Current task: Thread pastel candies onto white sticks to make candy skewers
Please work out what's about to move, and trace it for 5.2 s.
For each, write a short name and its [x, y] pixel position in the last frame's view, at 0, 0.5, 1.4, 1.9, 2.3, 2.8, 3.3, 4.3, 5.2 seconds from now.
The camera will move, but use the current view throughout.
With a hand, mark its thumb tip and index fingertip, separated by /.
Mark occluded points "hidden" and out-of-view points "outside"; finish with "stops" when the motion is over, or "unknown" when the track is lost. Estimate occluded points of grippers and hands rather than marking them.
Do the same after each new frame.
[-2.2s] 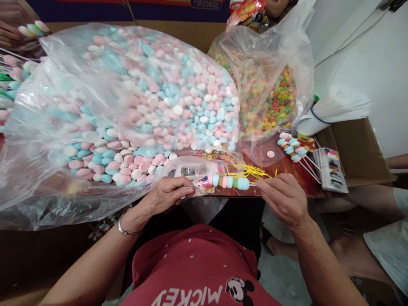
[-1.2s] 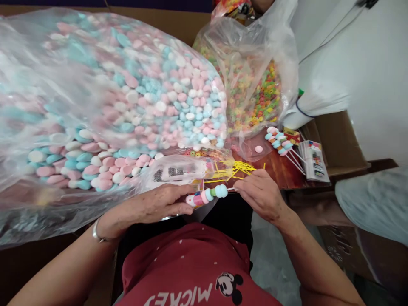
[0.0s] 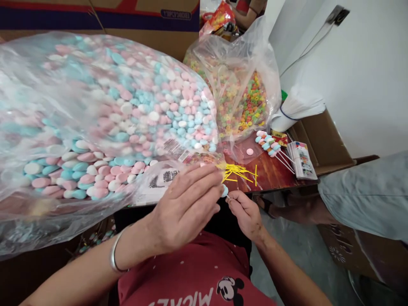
pastel candy skewer with green ring: [224, 191] [195, 191] [197, 182] [195, 181] [192, 179] [201, 177] [189, 178] [192, 170] [189, 228]
clear printed candy wrapper: [178, 153] [169, 160] [174, 154] [182, 154] [181, 164] [199, 171] [186, 176] [192, 169] [188, 228]
left hand: [210, 201]/[223, 195] [187, 157]/[180, 149] [190, 150]/[186, 148] [201, 160]/[195, 160] [176, 150]/[185, 149] [212, 170]/[207, 168] [185, 147]/[181, 154] [214, 171]/[204, 170] [209, 192]/[210, 199]
right hand: [229, 198]/[226, 205] [215, 210]/[211, 214] [211, 204]/[206, 201] [204, 201]/[203, 210] [208, 200]/[205, 208] [208, 195]/[207, 203] [207, 203]/[204, 207] [204, 193]/[198, 191] [214, 213]/[216, 216]

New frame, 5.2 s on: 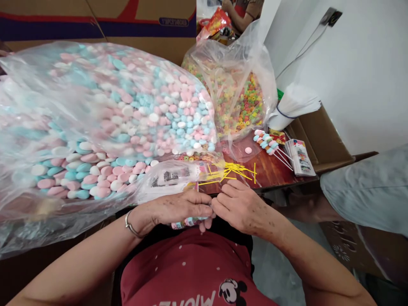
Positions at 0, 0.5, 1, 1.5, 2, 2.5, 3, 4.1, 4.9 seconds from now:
pastel candy skewer with green ring: [190, 222] [187, 221] [184, 216] [181, 211] [185, 213] [190, 210] [193, 204] hidden [199, 169]
clear printed candy wrapper: [189, 222] [186, 222] [184, 216] [181, 211] [185, 213] [190, 210] [193, 204] hidden [199, 168]
yellow twist tie: hidden hidden hidden hidden hidden [248, 161] [203, 183] hidden [187, 193]
left hand: [208, 187]/[209, 194] [210, 206]/[205, 213] [207, 212]/[209, 216] [190, 196]/[188, 205] [195, 198]/[191, 205] [200, 193]/[196, 199] [202, 188]/[198, 189] [198, 196]/[202, 197] [177, 183]/[198, 187]
right hand: [214, 208]/[216, 212] [213, 208]/[203, 200] [210, 207]/[216, 214] [248, 170]/[246, 170] [253, 172]/[253, 176] [251, 164]/[245, 165] [209, 186]/[204, 191] [203, 192]/[203, 195] [195, 192]/[192, 197]

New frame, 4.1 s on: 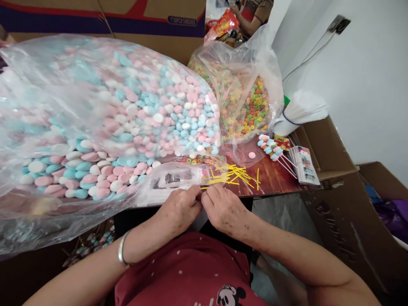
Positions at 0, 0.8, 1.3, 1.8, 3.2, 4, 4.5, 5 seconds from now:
clear printed candy wrapper: hidden hidden [176, 180] [176, 180] [185, 173] [178, 181] [190, 189] [195, 191]
left hand: [200, 202]/[205, 204] [182, 190]/[201, 194] unknown
right hand: [207, 199]/[206, 201] [199, 199]/[195, 205] [189, 198]/[183, 201] [192, 178]/[186, 173] [208, 163]/[201, 159] [204, 180]/[194, 186] [199, 186]/[201, 189] [200, 183]/[211, 196]

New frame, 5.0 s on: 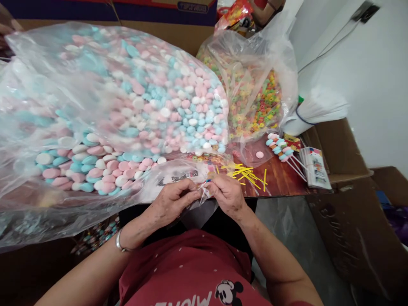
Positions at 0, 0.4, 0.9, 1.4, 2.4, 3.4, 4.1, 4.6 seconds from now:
clear printed candy wrapper: [201, 192] [204, 195] [204, 194] [200, 189] [190, 198] [180, 188] [199, 178] [198, 178]
pastel candy skewer with pink tip: [277, 150] [277, 150] [277, 150] [277, 150] [235, 180] [231, 182] [222, 183] [220, 185]
left hand: [200, 194]/[194, 200] [198, 193]/[201, 197] [198, 196]/[202, 198] [192, 190]/[197, 192] [191, 192]/[190, 200] [178, 185]/[178, 191] [201, 177]/[197, 184] [199, 172]/[195, 177]
right hand: [206, 183]/[216, 196] [213, 188]/[221, 201] [251, 173]/[245, 174] [291, 156]/[295, 162] [268, 183]/[261, 177] [262, 183]/[255, 181] [251, 189]/[243, 185] [242, 191]/[236, 188]

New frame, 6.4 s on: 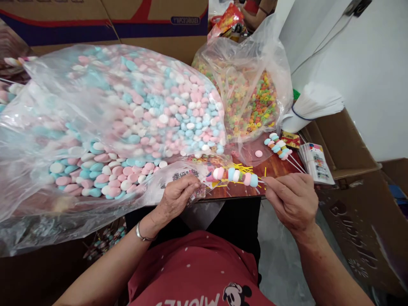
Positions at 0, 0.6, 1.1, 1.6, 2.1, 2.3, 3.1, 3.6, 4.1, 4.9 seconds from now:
clear printed candy wrapper: [200, 184] [200, 193] [197, 193] [195, 192] [193, 182] [191, 182] [194, 162] [201, 162] [200, 163] [196, 161]
pastel candy skewer with pink tip: [236, 176] [225, 191] [223, 191] [219, 192] [218, 188] [218, 189] [214, 186] [216, 185] [218, 187] [214, 187]
left hand: [202, 186]/[201, 189] [203, 189]/[204, 196] [200, 186]/[196, 194] [198, 184]/[195, 191] [201, 177]/[198, 182] [199, 167]/[205, 174] [212, 158]/[209, 157] [215, 162]/[218, 168] [218, 164]/[216, 177] [217, 167]/[219, 168]
right hand: [266, 183]/[260, 180] [253, 188]/[248, 189] [252, 193]/[248, 195] [245, 198]/[240, 202] [241, 200]/[235, 203] [240, 202]/[237, 207] [234, 208]/[228, 209] [231, 206]/[225, 213] [237, 206]/[231, 210] [230, 206]/[224, 211]

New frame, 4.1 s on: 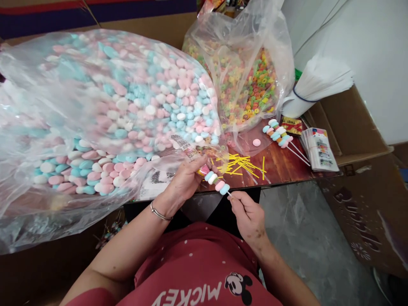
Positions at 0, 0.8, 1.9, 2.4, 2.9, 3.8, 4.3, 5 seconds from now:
clear printed candy wrapper: [190, 155] [184, 153] [182, 157] [178, 154] [182, 155] [175, 157] [176, 158] [180, 165]
pastel candy skewer with pink tip: [212, 178] [208, 179] [202, 180] [198, 181] stops
left hand: [209, 154]/[209, 169] [206, 158]/[212, 159] [188, 151]/[194, 151] [193, 146]/[191, 152] [193, 150]/[196, 151] [177, 138]/[178, 146] [184, 142]/[186, 157] [186, 150]/[186, 156]
right hand: [232, 198]/[226, 202] [224, 198]/[220, 203] [216, 201]/[212, 207] [213, 202]/[206, 201] [208, 202]/[204, 211] [209, 206]/[204, 213] [213, 201]/[205, 198] [216, 196]/[211, 205]

